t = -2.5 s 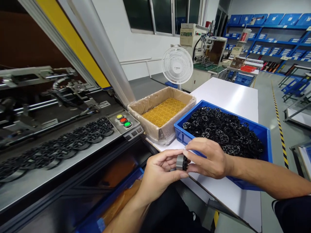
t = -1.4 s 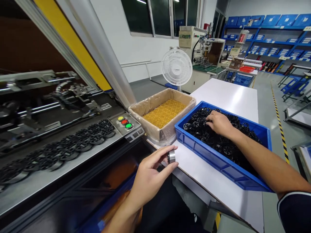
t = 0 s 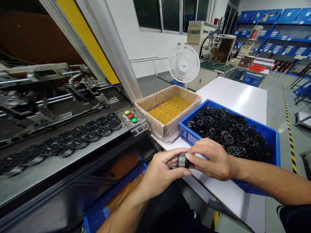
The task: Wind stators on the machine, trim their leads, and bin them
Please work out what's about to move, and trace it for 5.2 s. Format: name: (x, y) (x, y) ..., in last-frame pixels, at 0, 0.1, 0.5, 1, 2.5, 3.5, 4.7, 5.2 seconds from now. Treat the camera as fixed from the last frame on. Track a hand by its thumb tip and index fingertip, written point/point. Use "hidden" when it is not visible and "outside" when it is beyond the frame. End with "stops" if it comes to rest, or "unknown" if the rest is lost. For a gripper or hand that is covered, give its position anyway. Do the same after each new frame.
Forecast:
grey metal stator core: (182, 161) (183, 161) (185, 161) (140, 156) hidden hidden hidden hidden
black plastic stator end cap: (187, 162) (188, 162) (189, 162) (144, 156) hidden hidden hidden hidden
yellow plastic sheet: (170, 109) (170, 109) (170, 109) (170, 109) (170, 110) (164, 92) hidden (116, 209)
left hand: (194, 174)/(191, 152) (194, 173)/(193, 152) (187, 169)/(191, 147) (137, 160)/(144, 148) (163, 107)/(161, 105) (152, 78)/(153, 75) unknown
right hand: (193, 167)/(186, 161) (192, 167)/(186, 161) (190, 164)/(185, 149) (192, 158)/(185, 146) (194, 142)/(191, 140) (194, 145)/(191, 145) unknown

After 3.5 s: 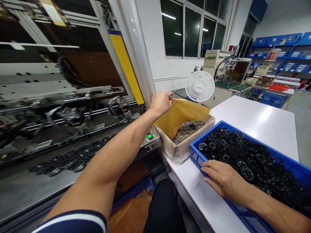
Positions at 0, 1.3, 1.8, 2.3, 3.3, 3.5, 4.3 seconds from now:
yellow plastic sheet: (179, 114) hidden (114, 231) outside hidden hidden hidden

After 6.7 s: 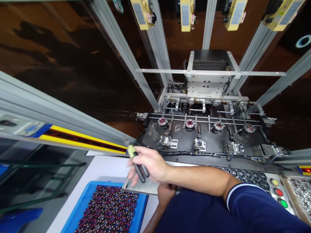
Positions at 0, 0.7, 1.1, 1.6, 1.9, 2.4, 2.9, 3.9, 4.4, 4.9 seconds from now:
green and black wire cutters: (135, 157) (179, 138) (180, 136) (181, 135) (161, 173) (213, 144) (215, 141) (249, 149) (250, 145) (251, 168)
right hand: (126, 160)/(128, 153) (178, 136)/(178, 135) (179, 135)/(179, 133) (180, 133)/(180, 132) (169, 185)/(156, 172) (215, 143)/(213, 140) (218, 138)/(216, 138) (256, 148)/(250, 144) (256, 144)/(250, 142) (263, 175)/(250, 168)

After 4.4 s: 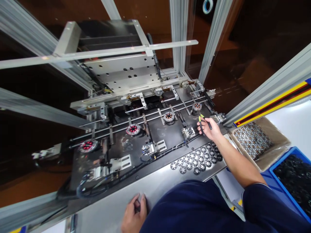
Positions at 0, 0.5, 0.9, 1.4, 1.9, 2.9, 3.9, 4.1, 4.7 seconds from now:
green and black wire cutters: (202, 121) (201, 147) (153, 187) (155, 186) (159, 183) stops
red-wound stator: (88, 146) (88, 146) (88, 146) (88, 146) (88, 146) (92, 142) (57, 150) (4, 215) outside
red-wound stator: (133, 129) (133, 129) (133, 129) (133, 129) (133, 129) (134, 127) (128, 128) (109, 135) (129, 227)
right hand: (204, 119)/(200, 119) (208, 151)/(199, 149) (157, 200)/(154, 192) (157, 203)/(156, 192) (149, 142)/(150, 137) (137, 134)/(132, 129) (120, 132)/(118, 128) (103, 132)/(112, 134) (137, 229)/outside

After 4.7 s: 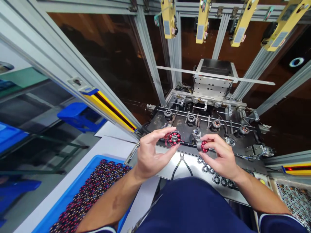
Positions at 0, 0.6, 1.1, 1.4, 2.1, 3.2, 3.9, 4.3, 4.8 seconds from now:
red-wound stator: (174, 138) (183, 152) (181, 159) (181, 162) (184, 164) (182, 160) (189, 163) (189, 163) (177, 160)
red-wound stator: (203, 146) (209, 158) (207, 164) (205, 166) (207, 168) (209, 155) (207, 156) (207, 157) (199, 155)
left hand: (176, 146)/(165, 134) (185, 158)/(175, 148) (184, 163)/(173, 154) (184, 167)/(173, 159) (186, 168)/(176, 162) (182, 162)/(177, 148) (187, 161)/(190, 156) (186, 161)/(189, 157) (174, 158)/(176, 156)
right hand: (201, 152)/(202, 151) (206, 164)/(212, 156) (204, 169)/(209, 161) (201, 172)/(207, 162) (202, 174)/(212, 160) (217, 156)/(207, 149) (215, 149)/(206, 158) (215, 150)/(206, 157) (204, 152)/(196, 153)

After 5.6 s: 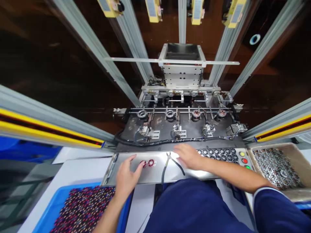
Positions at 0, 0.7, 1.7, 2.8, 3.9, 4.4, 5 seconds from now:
copper-wound stator: (196, 114) (197, 113) (202, 109) (182, 134) (144, 168) (152, 171) (157, 171)
copper-wound stator: (222, 113) (222, 113) (221, 114) (224, 111) (154, 170) hidden hidden
left hand: (143, 160)/(137, 155) (193, 116)/(195, 114) (201, 113)/(201, 113) (183, 140)/(175, 130) (144, 177)/(136, 173) (159, 170)/(152, 162) (149, 170)/(158, 154)
right hand: (176, 157)/(172, 154) (221, 115)/(220, 112) (218, 114)/(218, 111) (220, 112)/(219, 110) (179, 169)/(178, 166) (192, 168)/(191, 164) (155, 185)/(150, 168)

